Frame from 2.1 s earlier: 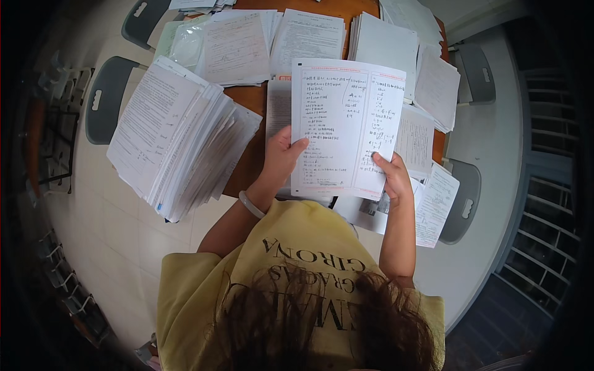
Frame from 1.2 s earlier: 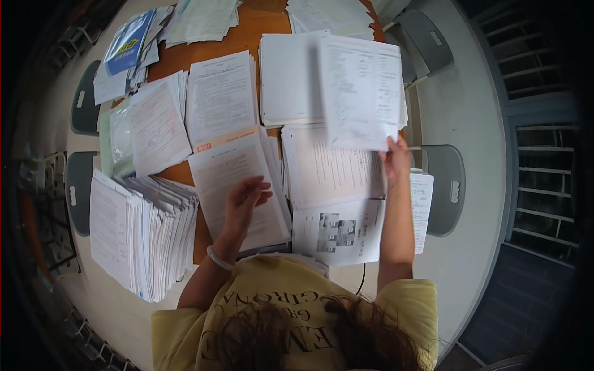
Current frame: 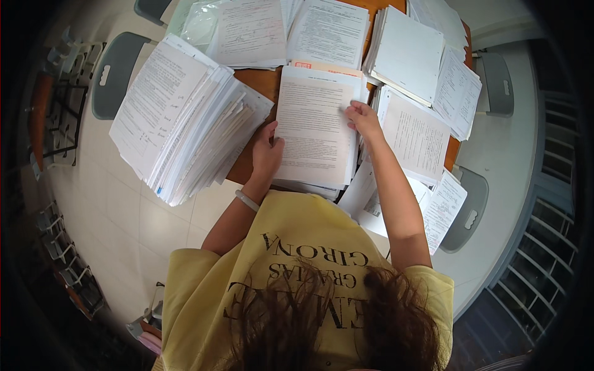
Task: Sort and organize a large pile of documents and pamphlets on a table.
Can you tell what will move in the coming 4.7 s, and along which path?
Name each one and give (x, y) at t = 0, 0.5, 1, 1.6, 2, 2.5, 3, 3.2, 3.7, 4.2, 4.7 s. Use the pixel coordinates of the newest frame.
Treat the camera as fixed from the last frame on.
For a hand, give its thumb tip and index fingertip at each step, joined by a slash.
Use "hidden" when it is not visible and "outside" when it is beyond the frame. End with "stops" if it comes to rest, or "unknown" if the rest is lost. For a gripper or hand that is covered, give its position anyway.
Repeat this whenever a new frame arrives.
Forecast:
pinkish worksheets with green highlights: (314, 128) (320, 129) (325, 125) (324, 122) (330, 128) (347, 123) (355, 123) (357, 123) (361, 123) (364, 123) (352, 130)
pale green folded exam paper with inserted sheets: hidden hidden hidden hidden hidden (329, 119) (331, 129) (330, 129) (332, 130) (334, 132) (333, 125)
left hand: (281, 139)/(275, 123) (298, 133)/(298, 124) (325, 155)/(323, 135) (326, 151)/(321, 134) (288, 139)/(280, 123) (324, 162)/(327, 142) (290, 129)/(282, 110) (294, 126)/(287, 115) (313, 141)/(312, 130) (300, 138)/(301, 127) (330, 156)/(324, 126)
right hand: (342, 111)/(349, 104) (319, 133)/(324, 128) (333, 129)/(324, 136) (333, 133)/(324, 135) (334, 139)/(342, 125) (336, 136)/(331, 135) (338, 137)/(336, 130) (339, 138)/(336, 131) (342, 137)/(338, 131) (353, 133)/(345, 129) (351, 132)/(342, 129)

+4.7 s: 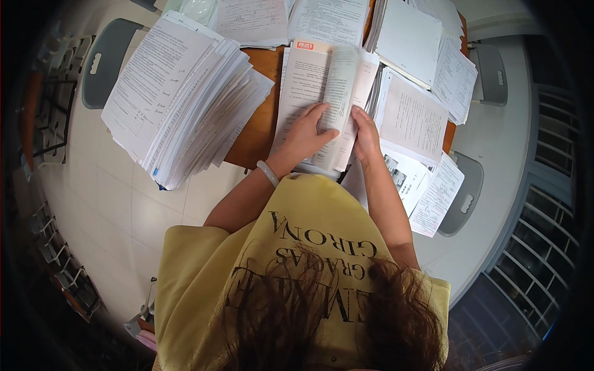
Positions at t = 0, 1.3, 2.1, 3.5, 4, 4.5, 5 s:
pinkish worksheets with green highlights: (358, 104) (341, 108) (340, 104) (348, 108) (357, 113) (376, 116) (371, 116)
pale green folded exam paper with inserted sheets: (336, 100) (313, 100) (315, 100) (324, 103) (309, 104) (319, 104) (295, 77)
left hand: (334, 131)/(327, 102) (311, 107)/(318, 110) (312, 102)/(319, 111) (323, 118)/(325, 112) (297, 115)/(296, 104) (297, 113)/(289, 93) (338, 107)/(344, 101)
right hand: (354, 108)/(344, 105) (344, 111)/(344, 102) (337, 113)/(341, 93) (342, 112)/(343, 102) (362, 113)/(363, 110) (388, 117)/(390, 114) (412, 131)/(414, 124)

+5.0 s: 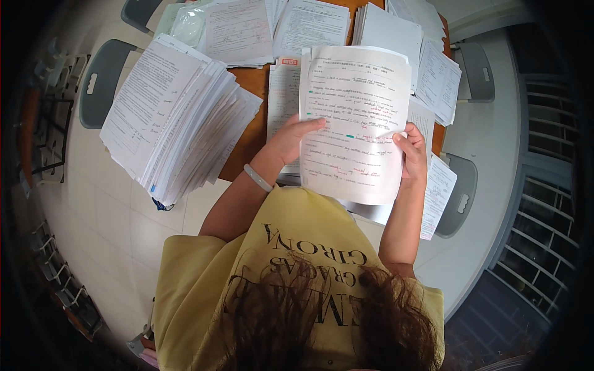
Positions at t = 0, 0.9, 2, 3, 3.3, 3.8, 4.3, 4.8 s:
pinkish worksheets with green highlights: (355, 125) (339, 118) (359, 109) (392, 46) stops
left hand: (322, 119)/(329, 113) (309, 125)/(316, 115) (328, 92)/(326, 74) (365, 50)/(357, 31) (371, 50)/(357, 28) (374, 86)/(391, 68) (379, 78)/(391, 71) (365, 63)/(352, 44)
right hand: (396, 135)/(397, 128) (380, 130)/(382, 128) (374, 124)/(379, 111) (399, 64)/(417, 62) (400, 60)/(415, 60) (396, 29)/(400, 15) (394, 30)/(392, 19) (403, 72)/(415, 72)

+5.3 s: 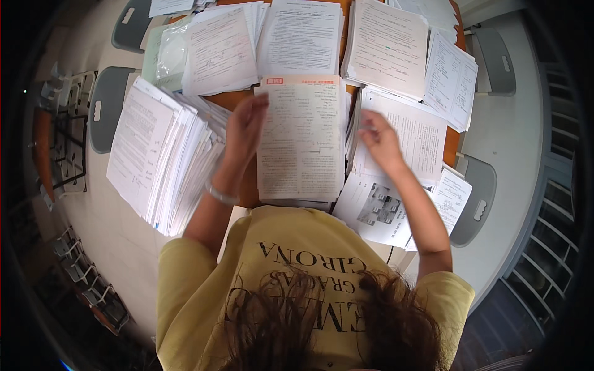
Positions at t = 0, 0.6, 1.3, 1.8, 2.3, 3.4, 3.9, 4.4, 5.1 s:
pale green folded exam paper with inserted sheets: (299, 141) (299, 141) (296, 145) (292, 149) (290, 149) (306, 150) (329, 166) (334, 168) (339, 176)
left hand: (267, 110)/(267, 97) (269, 186)/(261, 162) (263, 179)/(256, 160) (263, 183)/(257, 167) (260, 187)/(254, 171) (250, 175)/(235, 160) (280, 164)/(274, 148) (259, 174)/(249, 161) (308, 193)/(316, 193)
right hand: (362, 129)/(365, 110) (331, 106)/(326, 78) (323, 110)/(318, 83) (287, 101)/(272, 82) (287, 99)/(279, 88) (325, 70)/(320, 69) (402, 116)/(389, 110) (426, 128)/(421, 123) (433, 150)/(425, 139)

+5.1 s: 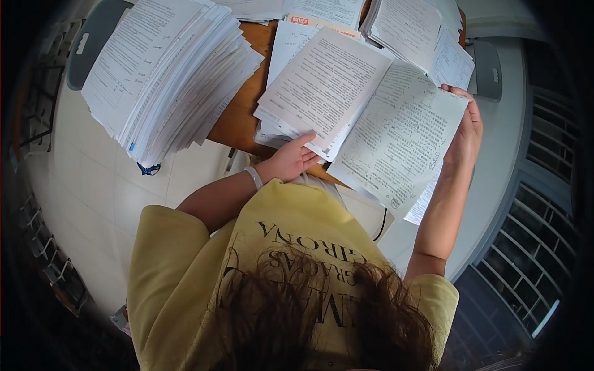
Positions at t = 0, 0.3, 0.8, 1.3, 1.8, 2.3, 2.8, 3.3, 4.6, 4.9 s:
pale green folded exam paper with inserted sheets: (362, 113) (351, 120) (357, 74) (317, 70) (307, 64) (304, 64) (306, 64) (346, 42) (373, 48) (364, 60)
left hand: (314, 136)/(319, 140) (299, 123)/(302, 121) (266, 16)/(265, 18) outside outside outside outside outside (333, 43)/(339, 40) (327, 56)/(325, 42)
right hand: (458, 99)/(453, 88) (465, 83)/(458, 76) (452, 124)/(457, 114) (351, 186)/(336, 175) (341, 187)/(325, 171) (347, 188)/(329, 171) (351, 188)/(334, 170) (418, 130)/(415, 118) (399, 81)/(397, 72) (381, 80)/(390, 65)

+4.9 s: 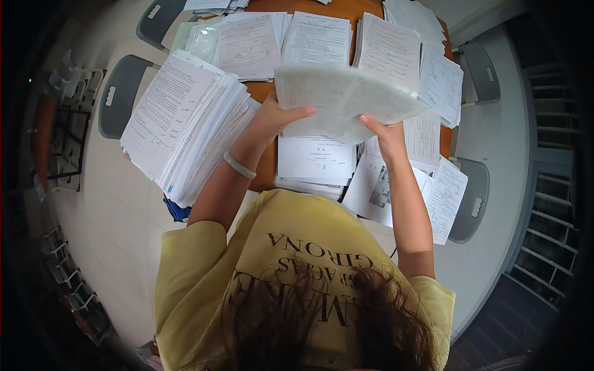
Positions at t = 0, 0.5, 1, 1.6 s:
pale green folded exam paper with inserted sheets: (343, 102) (336, 111) stops
left hand: (311, 106)/(310, 94) (306, 103)/(309, 98) (300, 94)/(304, 83) (301, 95)/(304, 84)
right hand: (362, 116)/(369, 100) (370, 108)/(365, 105) (392, 107)/(365, 107) (391, 109)/(366, 106)

